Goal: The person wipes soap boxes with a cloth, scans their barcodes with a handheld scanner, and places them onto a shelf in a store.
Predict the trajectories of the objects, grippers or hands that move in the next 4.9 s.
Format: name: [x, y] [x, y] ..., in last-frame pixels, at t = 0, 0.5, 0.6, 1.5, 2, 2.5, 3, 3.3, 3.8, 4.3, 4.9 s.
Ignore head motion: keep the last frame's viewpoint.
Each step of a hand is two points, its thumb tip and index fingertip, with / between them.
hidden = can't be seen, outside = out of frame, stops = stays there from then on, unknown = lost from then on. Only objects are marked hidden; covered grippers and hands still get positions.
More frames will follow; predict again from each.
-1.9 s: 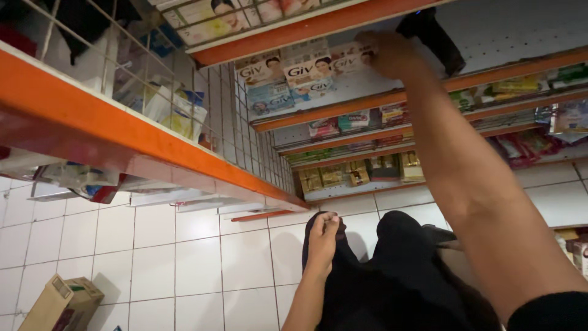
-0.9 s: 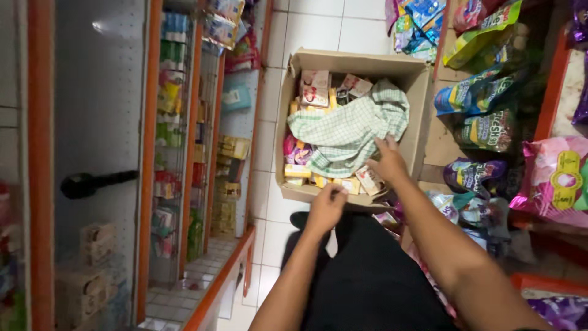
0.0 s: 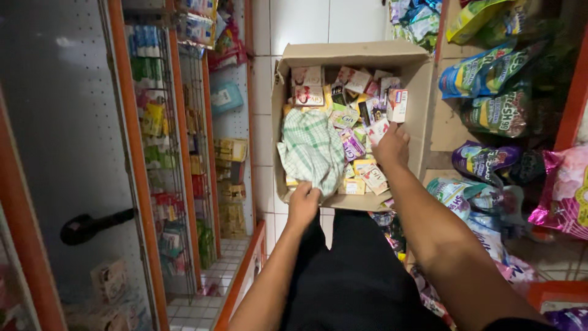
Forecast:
green-checked white cloth: [312, 152] [342, 206] [339, 219] [366, 137] [365, 118] [351, 144] [359, 154] [325, 194] [371, 159] hidden hidden
black handheld barcode scanner: [94, 225] [94, 225] [94, 225] [94, 225] [94, 225] [94, 225] [94, 225] [94, 225] [94, 225] [94, 225] [106, 212]
white and pink Giv soap box: [378, 132] [348, 172] [343, 176] [364, 213] [355, 178] [363, 203] [336, 202] [260, 188] [238, 260] outside outside
left hand: [316, 189]/[315, 191] [349, 182]/[341, 179] [356, 185]/[354, 174] [346, 164]/[362, 166] [370, 204]/[356, 153] [360, 212]/[353, 194] [351, 216]/[330, 159] [244, 181]/[258, 153] [198, 277]/[233, 231] outside outside
right hand: [370, 147]/[391, 130] [349, 190]/[360, 168] [345, 201]/[362, 167] [365, 167]/[359, 153] [384, 136]/[362, 136] [383, 167]/[356, 161] [366, 188]/[347, 168] [348, 216]/[340, 199] [347, 155]/[351, 130] [128, 234]/[117, 221] [109, 216]/[99, 208]

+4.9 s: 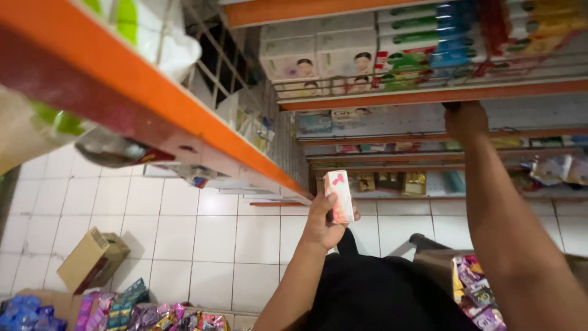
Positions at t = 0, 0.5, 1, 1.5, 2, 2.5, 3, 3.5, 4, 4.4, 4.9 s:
black handheld barcode scanner: [453, 108] [478, 245] [559, 270] [521, 269] [506, 315] hidden hidden hidden hidden outside outside
white and pink Giv soap box: [338, 197] [419, 184] [451, 209] [423, 226] [416, 213] [436, 214] [390, 171] [381, 105] [375, 101] [385, 105] [400, 111]
left hand: [330, 196]/[341, 185] [406, 174]/[432, 170] [448, 188]/[464, 196] [426, 206]/[435, 215] [415, 216]/[412, 194] [420, 230]/[442, 223] [385, 192]/[379, 171] [383, 167]/[371, 148] [373, 193]/[361, 176] [382, 228]/[375, 213] [445, 277]/[439, 270]
right hand: [449, 109]/[454, 101] [469, 278]/[468, 258] [539, 319]/[536, 293] [526, 310]/[524, 287] outside [470, 220]/[450, 207] [398, 194]/[403, 163] [393, 111]/[388, 93] [386, 114]/[382, 90] [427, 190]/[430, 185] outside

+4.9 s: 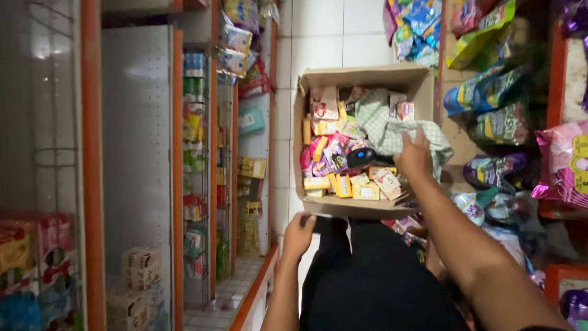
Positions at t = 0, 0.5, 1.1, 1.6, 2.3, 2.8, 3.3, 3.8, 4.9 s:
green-checked white cloth: [400, 133] [405, 140] [431, 206] [445, 195] [404, 167] [431, 254] [421, 220] [347, 135] [336, 153]
white and pink soap box: [404, 111] [404, 111] [408, 116] [384, 125] [337, 148] [366, 117] stops
white and pink Giv soap box: [324, 109] [324, 109] [324, 109] [324, 109] [324, 109] [327, 113] [334, 114] [358, 177] [318, 168]
left hand: [313, 219]/[310, 215] [342, 198]/[340, 195] [410, 127]/[398, 104] [375, 129]/[375, 112] [334, 148]/[323, 136] [329, 111]/[320, 113] [327, 123]/[320, 112] [359, 193]/[350, 170] [300, 153]/[330, 140]
right hand: [398, 155]/[406, 135] [398, 183]/[407, 188] [452, 226]/[456, 231] [450, 224]/[459, 216] [441, 194]/[443, 195] [462, 259]/[463, 260] [449, 235]/[450, 230] [363, 162]/[372, 145] [339, 172]/[342, 151]

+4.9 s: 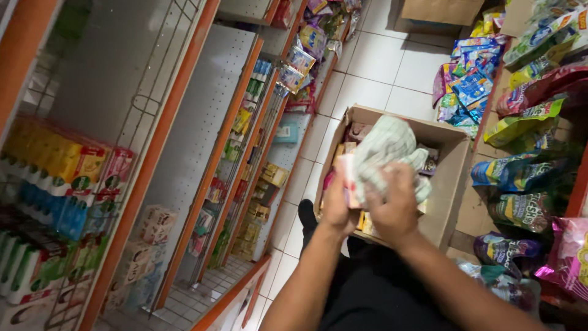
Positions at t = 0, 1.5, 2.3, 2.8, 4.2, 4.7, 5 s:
green-checked white cloth: [388, 156] [360, 226] [444, 163] [409, 214] hidden hidden hidden
white and pink Giv soap box: [349, 181] [337, 219] [308, 212] [257, 245] [156, 186] [187, 182] [170, 200]
left hand: [338, 164]/[367, 162] [328, 210]/[332, 202] [297, 209]/[299, 201] [261, 261]/[250, 254] [182, 257]/[167, 256] [153, 202]/[152, 200] [148, 212]/[139, 206]
right hand: [369, 189]/[377, 171] [350, 205]/[344, 213] [401, 178]/[414, 165] [268, 251]/[262, 233] [153, 184]/[154, 178] [191, 178]/[182, 163] [176, 210]/[164, 187]

